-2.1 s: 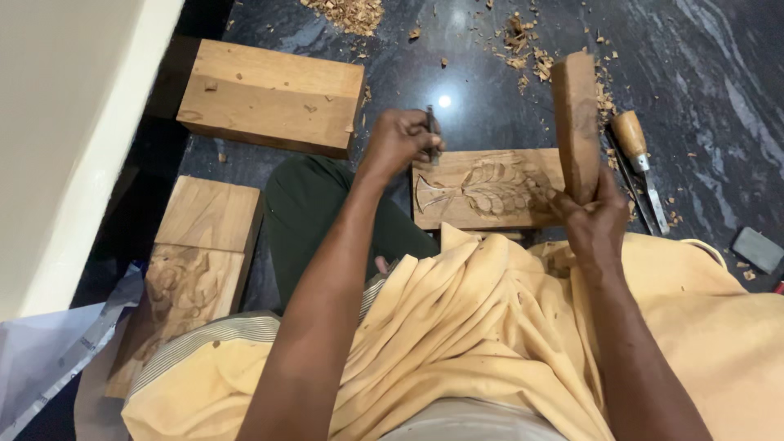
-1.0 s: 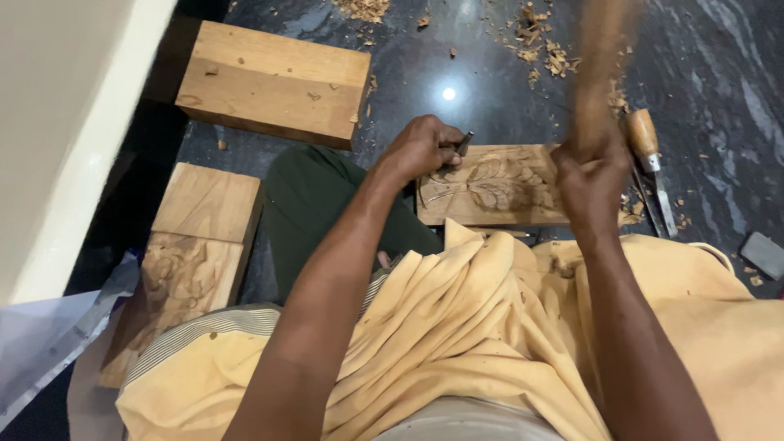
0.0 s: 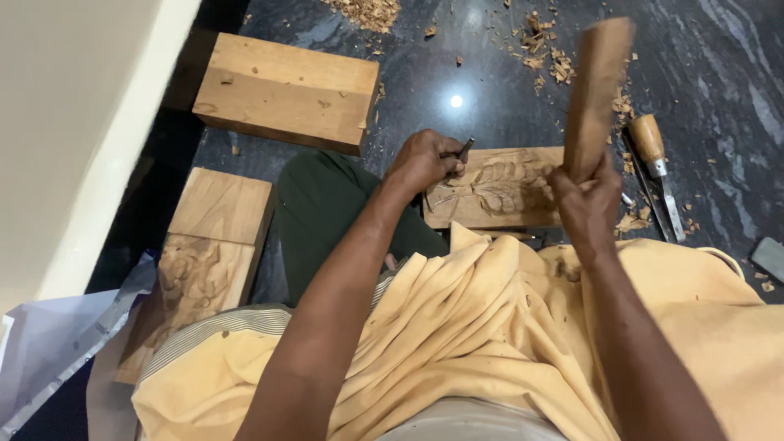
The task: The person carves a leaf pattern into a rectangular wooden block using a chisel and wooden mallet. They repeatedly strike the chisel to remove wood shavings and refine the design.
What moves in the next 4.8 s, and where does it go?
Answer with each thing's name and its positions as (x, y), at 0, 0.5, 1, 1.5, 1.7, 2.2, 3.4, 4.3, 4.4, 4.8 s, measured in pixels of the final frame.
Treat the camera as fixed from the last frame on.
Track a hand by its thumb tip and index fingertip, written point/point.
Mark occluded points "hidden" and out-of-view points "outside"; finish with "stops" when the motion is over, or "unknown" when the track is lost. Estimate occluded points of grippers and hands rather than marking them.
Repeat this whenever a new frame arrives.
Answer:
thin metal chisel: (463, 153) (454, 165) (463, 140) (467, 145) (464, 147) (463, 147) (446, 133) (452, 141) (456, 143) (434, 121)
wooden mallet: (595, 104) (584, 138) (591, 143) (611, 109) (575, 110) (517, 151) (589, 135) (517, 131) (585, 102) (586, 135)
left hand: (459, 163)/(466, 153) (452, 173)/(456, 171) (462, 151)/(467, 148) (463, 157)/(467, 155) (460, 157)/(465, 156) (455, 163)/(456, 160) (445, 144)/(450, 142) (443, 152)/(447, 152) (444, 151)/(448, 153) (437, 123)/(441, 118)
right hand: (551, 172)/(578, 143) (558, 200)/(591, 161) (564, 203)/(580, 178) (557, 174)/(595, 147) (551, 172)/(586, 133) (545, 200)/(555, 162) (564, 197)/(581, 169) (533, 191)/(546, 147) (536, 164)/(562, 137) (560, 197)/(579, 169)

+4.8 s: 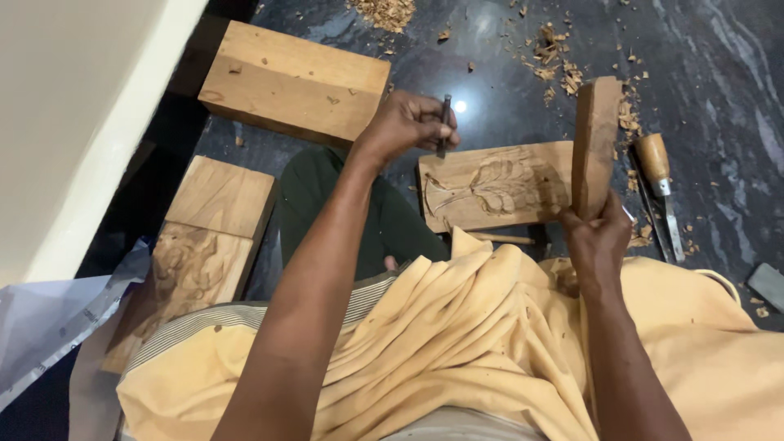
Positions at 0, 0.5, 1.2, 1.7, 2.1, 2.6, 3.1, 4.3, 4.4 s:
thin metal chisel: (445, 125) (442, 88) (401, 114) (438, 100) (446, 108) (454, 106) stops
wooden mallet: (595, 151) (596, 149) (583, 136) (579, 191) (611, 178) (780, 83) outside (635, 127) (658, 119)
wooden block with leaf carving: (500, 186) (500, 186) (511, 172) (515, 172) (522, 170) stops
left hand: (447, 128)/(452, 123) (450, 93)/(450, 97) (402, 107)/(406, 105) (444, 94)/(442, 94) (455, 107)/(453, 107) (460, 104)/(456, 111) (470, 108)/(472, 106) (459, 105)/(461, 104) (463, 107)/(464, 108)
right hand: (565, 211)/(585, 185) (557, 207)/(577, 183) (555, 188)/(593, 178) (547, 232)/(575, 224) (570, 220)/(590, 214) (659, 143)/(719, 127) (735, 42)/(756, 47) (582, 188)/(617, 175) (589, 183)/(626, 172)

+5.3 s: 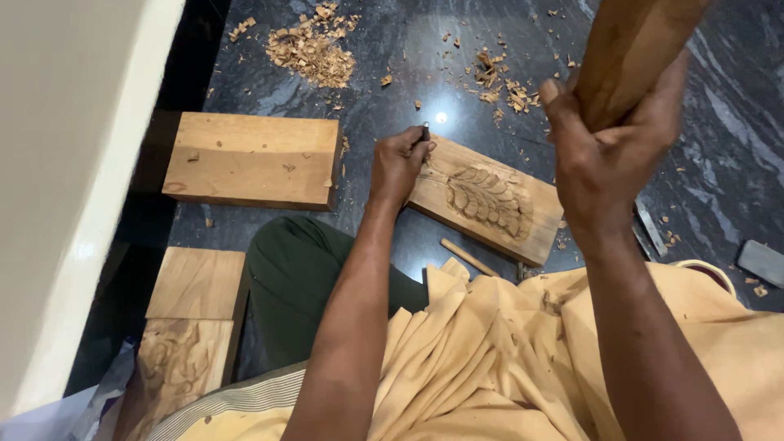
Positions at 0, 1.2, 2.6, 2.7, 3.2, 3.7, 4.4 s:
thin metal chisel: (425, 138) (423, 141) (429, 147) (430, 147) (404, 131) (443, 115) (418, 156)
wooden mallet: (637, 55) (663, 78) (576, 74) (488, 70) (580, 184) (557, 167) (558, 162)
wooden block with leaf carving: (486, 200) (486, 200) (486, 200) (486, 200) (486, 200) (487, 209) (475, 214)
left hand: (433, 143)/(429, 140) (430, 144)/(430, 142) (439, 148)/(430, 146) (437, 150)/(434, 142) (405, 128)/(403, 124) (441, 127)/(437, 135) (430, 161)/(431, 160)
right hand: (556, 103)/(610, 63) (591, 136)/(649, 96) (533, 134)/(586, 71) (509, 153)/(530, 89) (560, 246)/(585, 210) (540, 216)/(568, 189) (539, 217)/(562, 188)

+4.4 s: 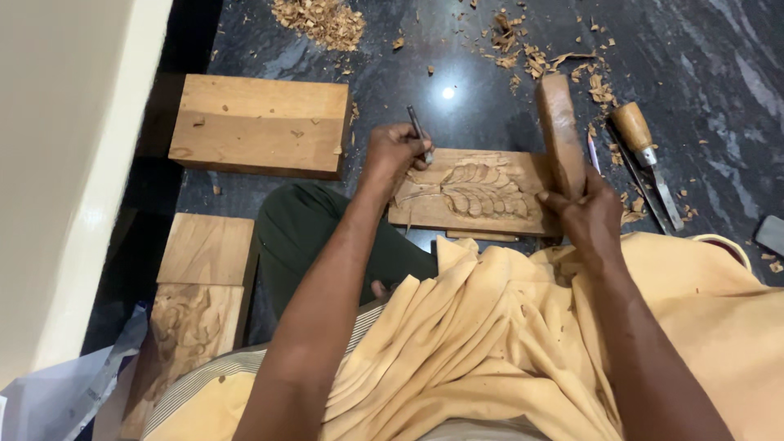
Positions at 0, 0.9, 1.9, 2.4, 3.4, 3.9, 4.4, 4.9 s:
thin metal chisel: (419, 134) (431, 145) (436, 148) (437, 151) (424, 143) (431, 147) (416, 138) (420, 141)
wooden mallet: (561, 138) (586, 74) (468, 116) (470, 123) (448, 105) (522, 43) (501, 71) (457, 52)
left hand: (431, 138)/(432, 138) (438, 152)/(438, 151) (437, 157)/(438, 153) (433, 156)/(437, 151) (426, 152)/(429, 151) (428, 153)/(432, 147) (419, 142)/(421, 138) (423, 151)/(424, 145)
right hand: (541, 195)/(565, 165) (552, 145)/(580, 118) (521, 135)/(514, 88) (518, 151)/(512, 99) (498, 127)/(487, 81) (504, 109)/(520, 59) (513, 146)/(533, 87) (491, 109)/(502, 57)

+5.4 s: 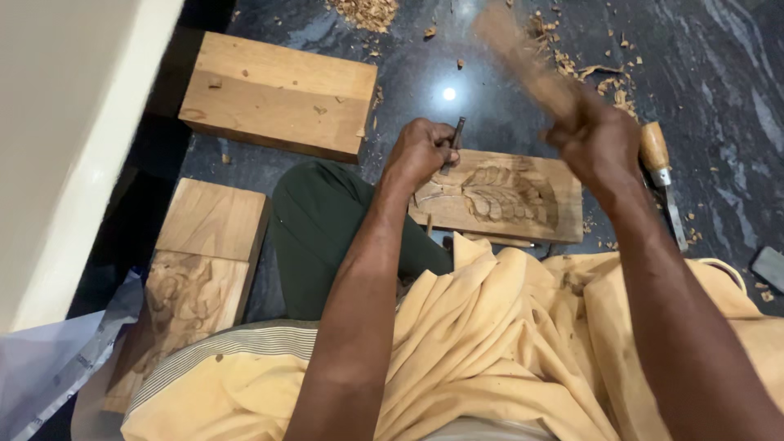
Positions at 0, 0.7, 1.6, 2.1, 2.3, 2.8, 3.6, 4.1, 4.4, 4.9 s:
thin metal chisel: (454, 143) (459, 151) (452, 144) (457, 145) (456, 149) (463, 155) (466, 146) (466, 147) (463, 148) (467, 154)
wooden mallet: (529, 67) (554, 67) (597, 59) (531, 56) (495, 113) (499, 129) (606, 82) (579, 55) (583, 64) (515, 113)
left hand: (454, 153)/(455, 150) (457, 158)/(462, 149) (459, 154)/(458, 146) (461, 157)/(462, 151) (461, 159)/(462, 150) (464, 170)/(467, 159) (472, 154)/(472, 145) (472, 155)/(472, 146) (471, 159)/(471, 153) (473, 162)/(472, 150)
right hand: (546, 138)/(565, 82) (542, 137)/(573, 83) (565, 114)/(604, 54) (537, 120)/(558, 65) (547, 154)/(536, 106) (543, 171)/(535, 123) (581, 147)/(626, 94) (548, 89)/(576, 60) (559, 117)/(587, 84) (570, 141)/(575, 112)

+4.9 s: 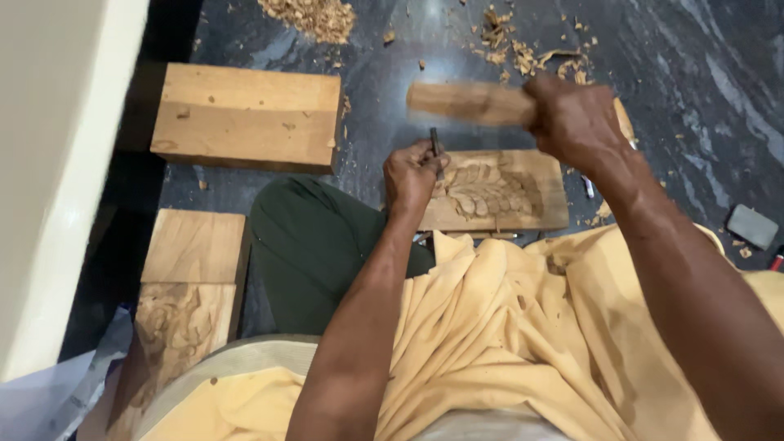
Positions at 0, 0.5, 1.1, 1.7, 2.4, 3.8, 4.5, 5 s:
thin metal chisel: (436, 151) (436, 159) (445, 167) (429, 145) (452, 158) (450, 160) (440, 148) (444, 154)
wooden mallet: (474, 104) (468, 119) (469, 131) (656, 98) (616, 77) (577, 97) (557, 105) (607, 55)
left hand: (444, 157)/(441, 146) (445, 165)/(439, 155) (452, 169)/(451, 164) (439, 147)/(441, 136) (458, 156)/(463, 152) (452, 163)/(460, 154) (445, 157)/(452, 148) (446, 164)/(454, 153)
right hand: (531, 123)/(531, 96) (532, 125)/(520, 102) (531, 134)/(529, 119) (593, 164)/(611, 163) (571, 121)/(604, 103) (559, 171)/(591, 128) (549, 175)/(580, 129) (567, 101)/(604, 56)

